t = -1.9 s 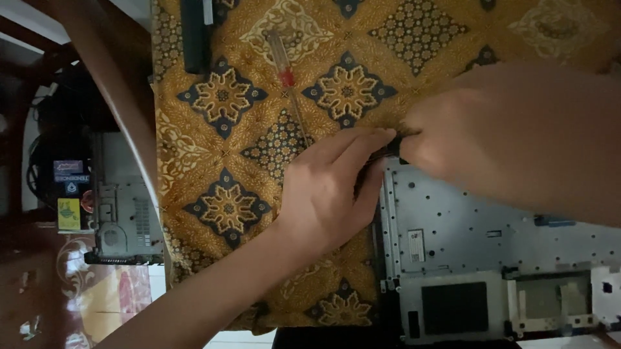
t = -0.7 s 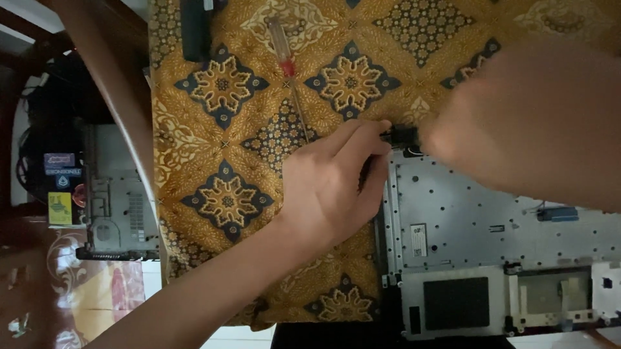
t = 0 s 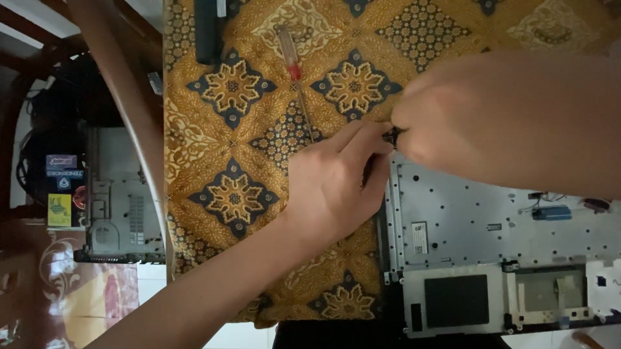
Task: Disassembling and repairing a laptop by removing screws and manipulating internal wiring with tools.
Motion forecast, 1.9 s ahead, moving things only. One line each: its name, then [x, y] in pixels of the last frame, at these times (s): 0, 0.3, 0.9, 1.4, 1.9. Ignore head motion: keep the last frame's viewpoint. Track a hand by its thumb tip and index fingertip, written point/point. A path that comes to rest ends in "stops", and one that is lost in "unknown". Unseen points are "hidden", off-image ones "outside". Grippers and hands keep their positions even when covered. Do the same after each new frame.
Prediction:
right hand: [451, 130]/[484, 152] [460, 122]/[494, 140] [492, 121]/[486, 151] [449, 136]/[474, 148] [445, 138]/[440, 149]

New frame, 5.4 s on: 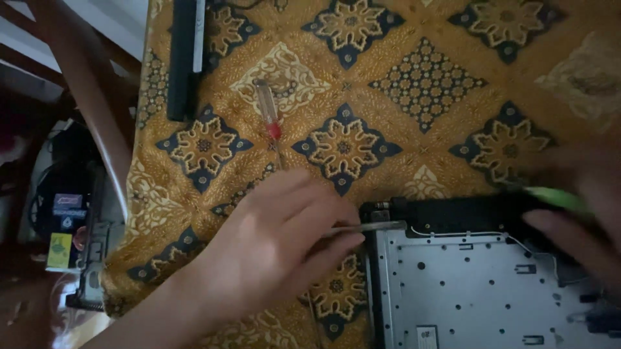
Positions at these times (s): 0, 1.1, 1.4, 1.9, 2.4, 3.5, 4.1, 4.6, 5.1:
small green screwdriver: [560, 199] [552, 190] [552, 192] [552, 191] [551, 193] [542, 203] [530, 214] stops
thin metal tweezers: [361, 228] [367, 231] [376, 227] [371, 233] [375, 230] [381, 233] [390, 234] [389, 232] [397, 233]
left hand: [363, 237]/[352, 225] [355, 238]/[373, 223] [361, 232]/[372, 229] [356, 244]/[369, 232] [357, 240]/[372, 232] [351, 245]/[375, 237] [364, 257]/[382, 246] [375, 270]/[395, 249] [378, 253]/[393, 243]
right hand: [531, 207]/[525, 158] [526, 208]/[545, 175] [523, 207]/[539, 174] [522, 206]/[544, 173] [522, 208]/[543, 173] [522, 213]/[540, 189] [513, 224]/[531, 199] [513, 228]/[533, 211] [512, 223]/[529, 203]

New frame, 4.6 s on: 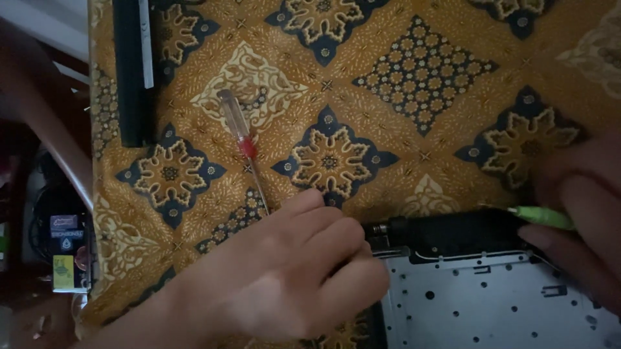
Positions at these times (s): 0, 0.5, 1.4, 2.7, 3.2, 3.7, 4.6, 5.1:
long screwdriver with clear and red handle: [248, 151] [248, 151] [248, 151] [279, 96] [519, 60] outside outside hidden
small green screwdriver: [549, 217] [548, 213] [546, 188] [496, 140] stops
thin metal tweezers: [385, 254] [395, 253] [370, 259] hidden hidden hidden hidden hidden
left hand: [371, 302]/[393, 275] [374, 278]/[391, 265] [373, 278]/[373, 231] [370, 294]/[347, 242] [362, 259]/[345, 238] [351, 258]/[333, 245] [354, 258]/[336, 250] [356, 262]/[336, 251]
right hand: [531, 223]/[554, 201] [530, 218]/[549, 192] [525, 210]/[541, 174] [252, 55]/[253, 58] unknown

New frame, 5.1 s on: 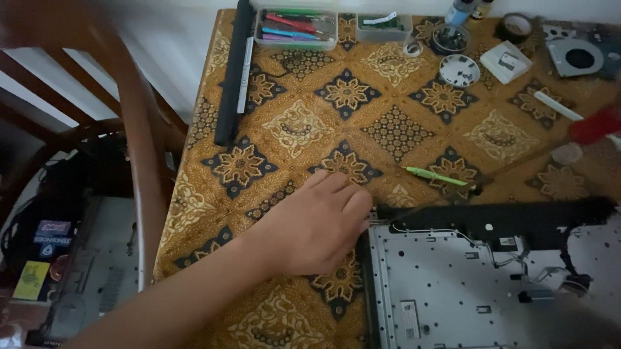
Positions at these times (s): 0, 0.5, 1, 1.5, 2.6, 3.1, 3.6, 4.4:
long screwdriver with clear and red handle: hidden hidden hidden [532, 122] [557, 106] [551, 104] [544, 103] [543, 155]
left hand: [368, 225]/[353, 223] [366, 223]/[356, 227] [365, 226]/[371, 228] [365, 231]/[364, 233] [368, 225]/[355, 235] [364, 223]/[354, 233] [369, 223]/[357, 234] [372, 228]/[370, 235]

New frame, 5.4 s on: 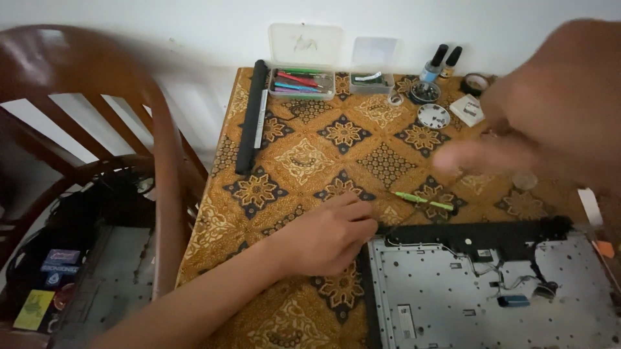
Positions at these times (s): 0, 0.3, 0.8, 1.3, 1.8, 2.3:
long screwdriver with clear and red handle: [484, 169] [485, 169] [491, 171] [498, 162] [480, 162] [483, 163]
right hand: [463, 170]/[511, 162] [464, 175]/[513, 176] [470, 185]/[511, 182] [476, 176]/[506, 179] [454, 142]/[496, 160] [470, 170]/[507, 177]

